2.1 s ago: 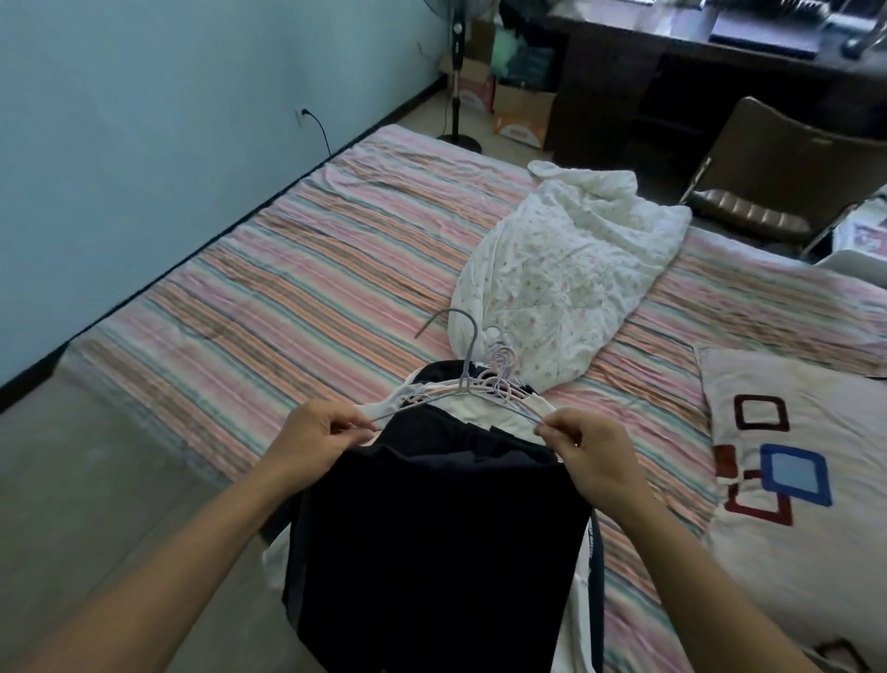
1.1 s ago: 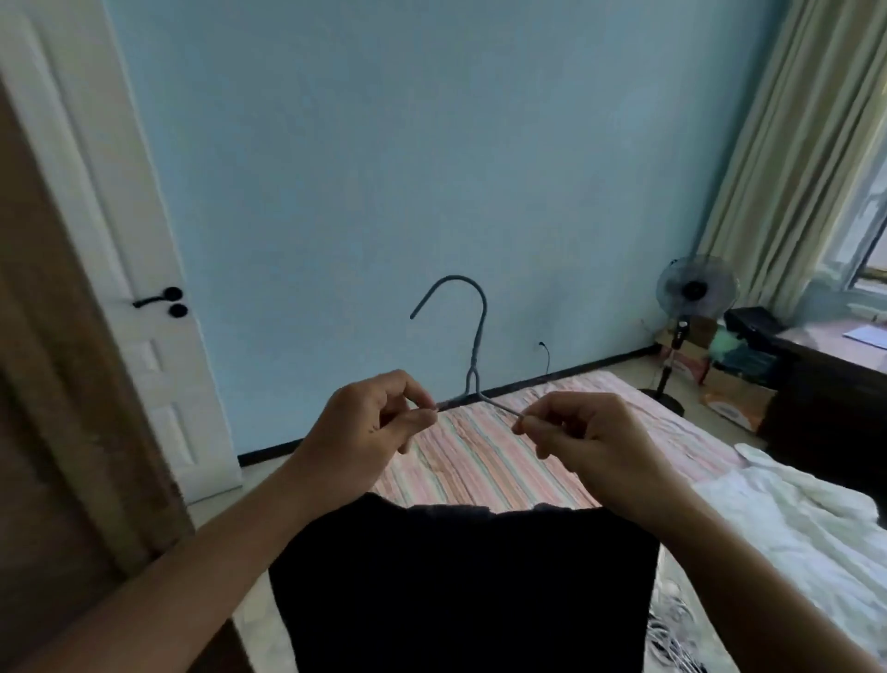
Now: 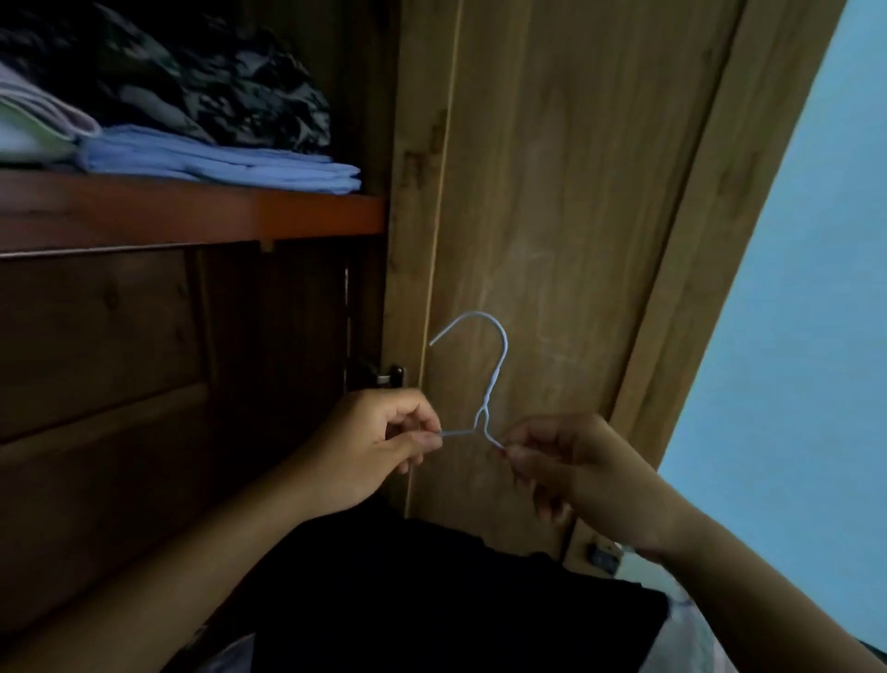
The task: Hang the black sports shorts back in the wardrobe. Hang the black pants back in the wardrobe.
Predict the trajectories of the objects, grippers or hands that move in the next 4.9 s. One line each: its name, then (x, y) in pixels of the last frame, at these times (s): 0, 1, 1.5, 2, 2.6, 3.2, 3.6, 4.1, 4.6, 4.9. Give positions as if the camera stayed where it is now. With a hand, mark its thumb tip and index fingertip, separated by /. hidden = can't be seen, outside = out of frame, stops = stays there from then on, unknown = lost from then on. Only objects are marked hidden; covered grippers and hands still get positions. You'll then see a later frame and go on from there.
black sports shorts with grey trim on a wire hanger: (430, 597) (63, 592) outside outside outside outside outside hidden hidden hidden
left hand: (437, 436)/(440, 441) outside outside outside outside (26, 500)/(15, 470) (251, 490)/(242, 436) (396, 530)/(419, 467) outside/(673, 647) outside
right hand: (510, 450)/(508, 468) (101, 457)/(72, 467) outside outside outside (70, 492)/(78, 472) (280, 461)/(280, 441) (424, 525)/(442, 481) outside outside

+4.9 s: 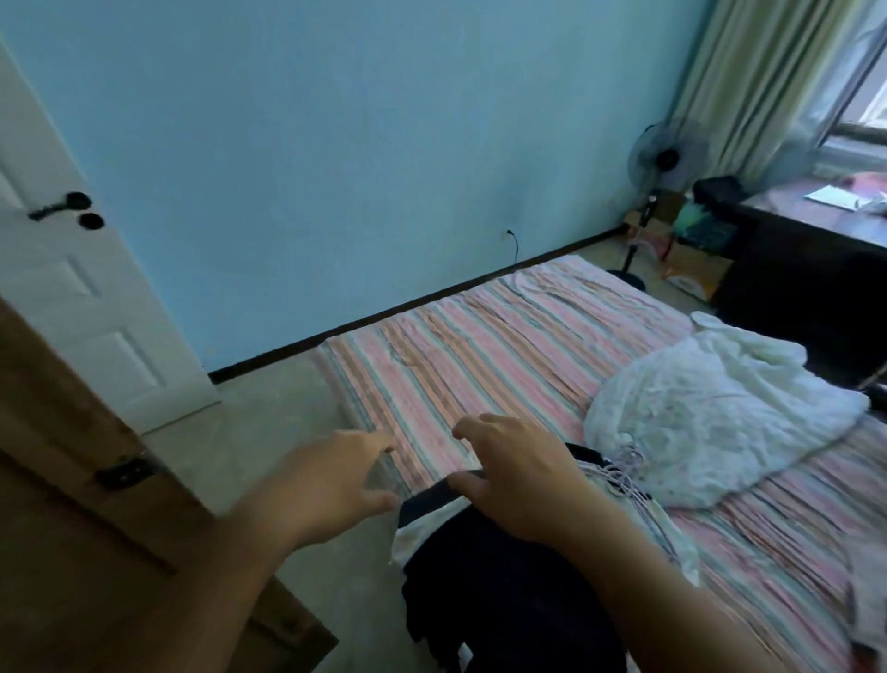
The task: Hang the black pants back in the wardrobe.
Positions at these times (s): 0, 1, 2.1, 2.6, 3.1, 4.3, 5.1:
black pants on a blue wire hanger: (499, 590) (499, 590) (506, 616) (524, 592) (534, 564) (340, 456) outside
left hand: (409, 497)/(405, 438) (621, 446)/(620, 429) (573, 489)/(575, 460) (571, 453)/(571, 455) (543, 423)/(548, 423) (206, 320)/(200, 306) outside
right hand: (446, 467)/(459, 438) (703, 489)/(704, 475) (643, 548)/(655, 540) (678, 512)/(673, 507) (663, 480)/(664, 485) (361, 281)/(369, 296) outside

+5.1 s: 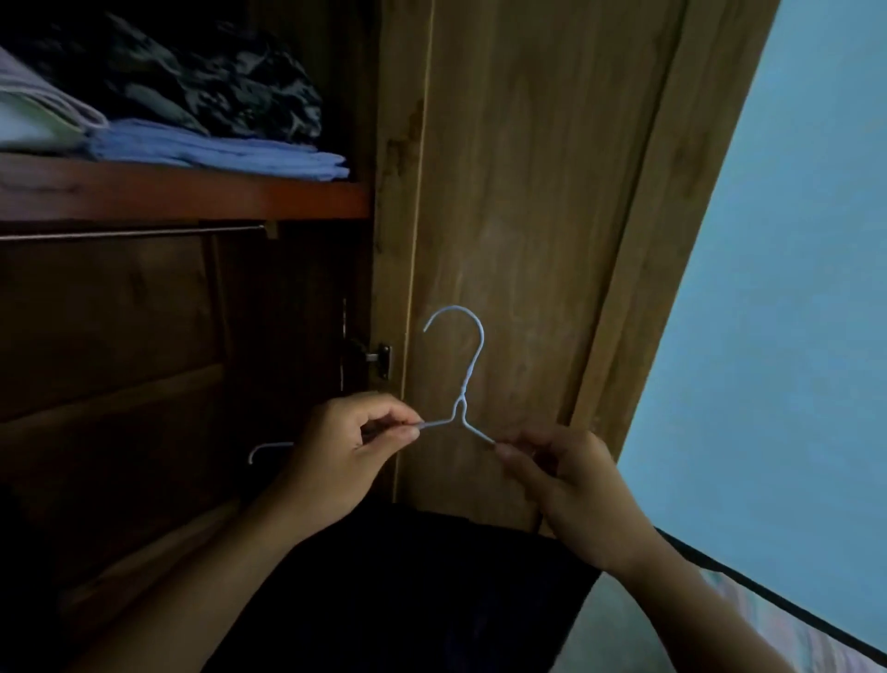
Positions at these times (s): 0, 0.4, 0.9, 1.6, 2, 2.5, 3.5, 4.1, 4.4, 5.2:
black pants on a blue wire hanger: (409, 590) (208, 559) (76, 560) outside outside outside outside hidden hidden hidden
left hand: (415, 429)/(430, 426) (237, 396)/(251, 391) (112, 397)/(126, 393) outside outside outside (144, 420)/(150, 389) (430, 500)/(438, 449) (543, 550)/(555, 509) outside
right hand: (498, 446)/(493, 462) (311, 410)/(290, 420) (145, 420)/(132, 430) outside outside outside (152, 435)/(154, 422) (458, 514)/(460, 472) (589, 559)/(595, 525) outside

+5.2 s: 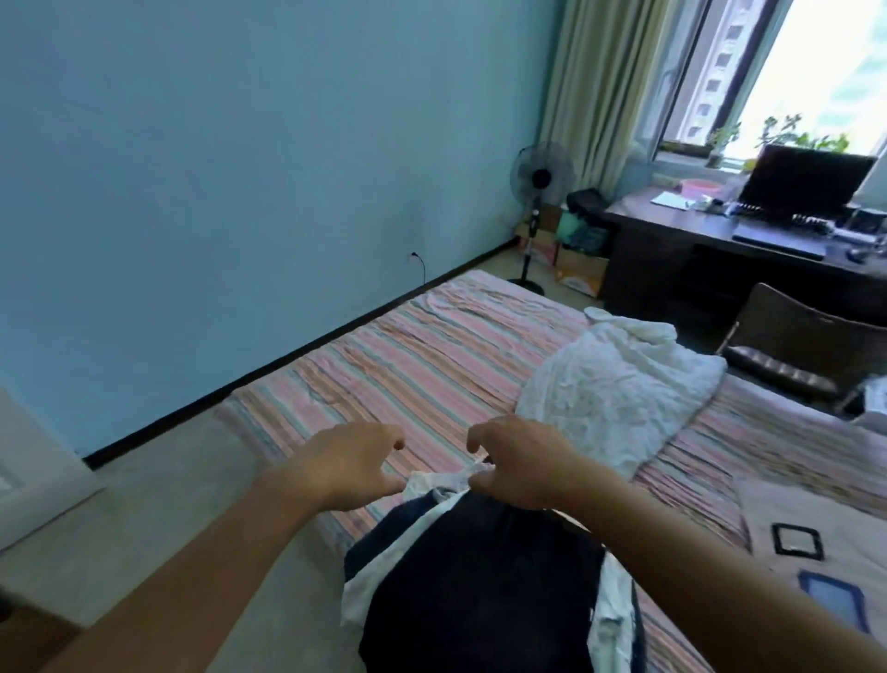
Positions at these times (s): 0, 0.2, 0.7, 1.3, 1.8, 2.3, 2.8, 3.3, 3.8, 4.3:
black pants on a pink plastic hanger: (485, 590) (485, 590) (485, 590) (485, 590) (495, 588) (502, 566) (504, 552) (494, 529) (396, 529) (204, 582)
left hand: (411, 478)/(409, 436) (477, 454)/(473, 424) (546, 443)/(540, 433) (527, 469)/(524, 457) (517, 482)/(515, 464) (515, 455)/(518, 455) (500, 442)/(498, 442) (463, 436)/(470, 435) (341, 424)/(346, 403) (42, 458)/(49, 437)
right hand: (469, 471)/(466, 442) (552, 454)/(551, 441) (643, 457)/(640, 445) (613, 502)/(619, 495) (597, 508)/(597, 504) (610, 502)/(603, 494) (582, 462)/(580, 462) (529, 438)/(523, 435) (416, 412)/(411, 416) (174, 425)/(183, 421)

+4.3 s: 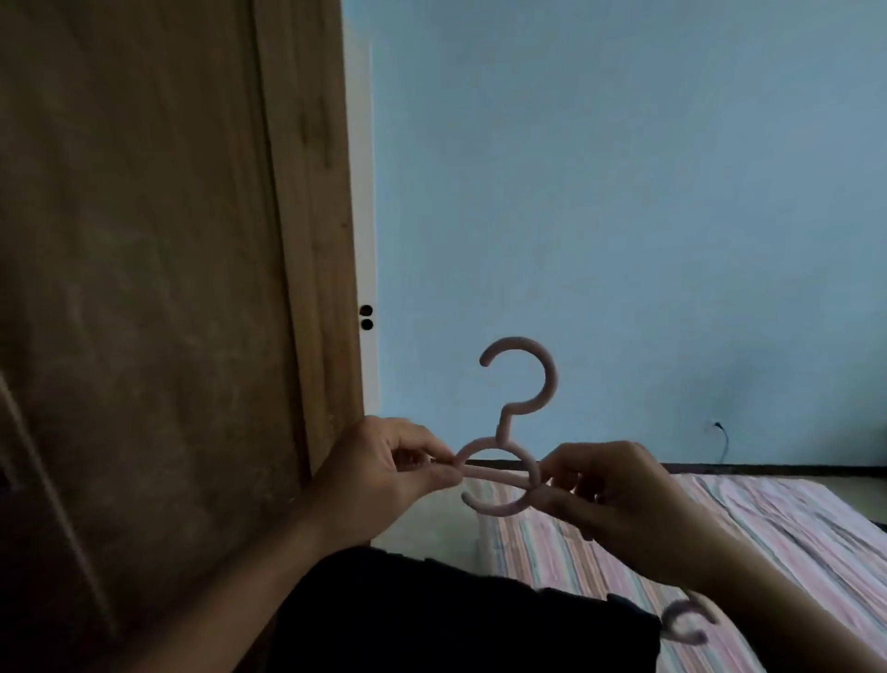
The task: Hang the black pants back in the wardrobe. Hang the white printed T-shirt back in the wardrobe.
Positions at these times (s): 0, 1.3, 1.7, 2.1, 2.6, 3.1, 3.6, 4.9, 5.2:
black pants on a pink plastic hanger: (464, 617) outside outside hidden hidden hidden hidden hidden hidden
left hand: (463, 474)/(465, 463) outside unknown
right hand: (529, 496)/(530, 495) outside unknown

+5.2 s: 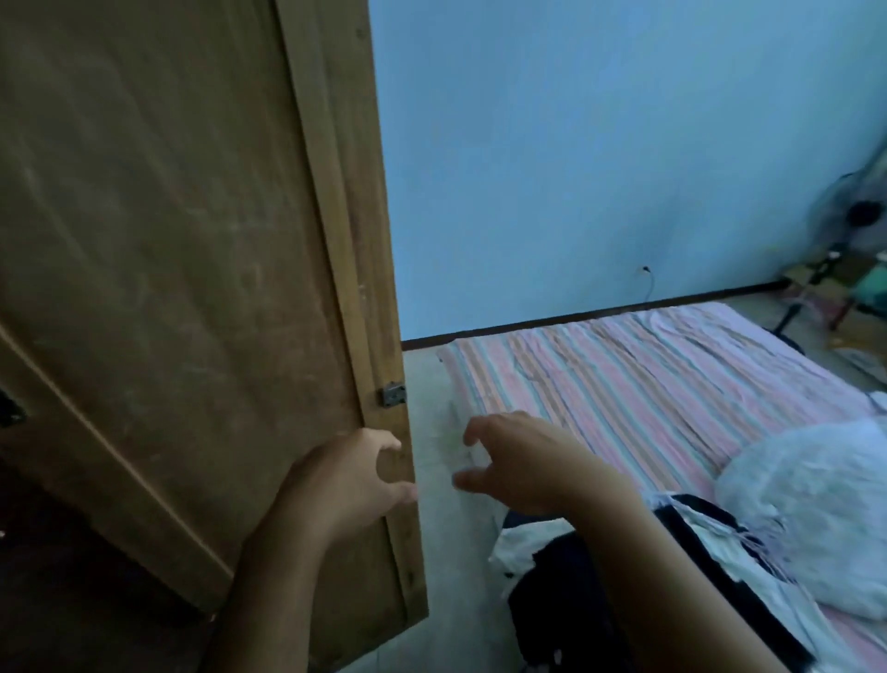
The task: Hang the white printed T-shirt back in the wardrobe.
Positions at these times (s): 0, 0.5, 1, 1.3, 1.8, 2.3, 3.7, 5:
black pants on a lavender wire hanger: (568, 611) (568, 611) (568, 611) (568, 611) (568, 611) (706, 593) (735, 539) (527, 442)
left hand: (422, 483)/(405, 429) (648, 482)/(621, 433) (792, 480)/(784, 467) (787, 519)/(780, 512) (721, 516)/(720, 508) (707, 522)/(711, 515) (707, 460)/(714, 458) (469, 308)/(469, 304)
right hand: (446, 471)/(459, 441) (683, 476)/(697, 466) (864, 516)/(865, 510) (883, 551)/(883, 546) (838, 610)/(833, 604) (803, 612)/(803, 612) (790, 502)/(791, 497) (538, 301)/(540, 312)

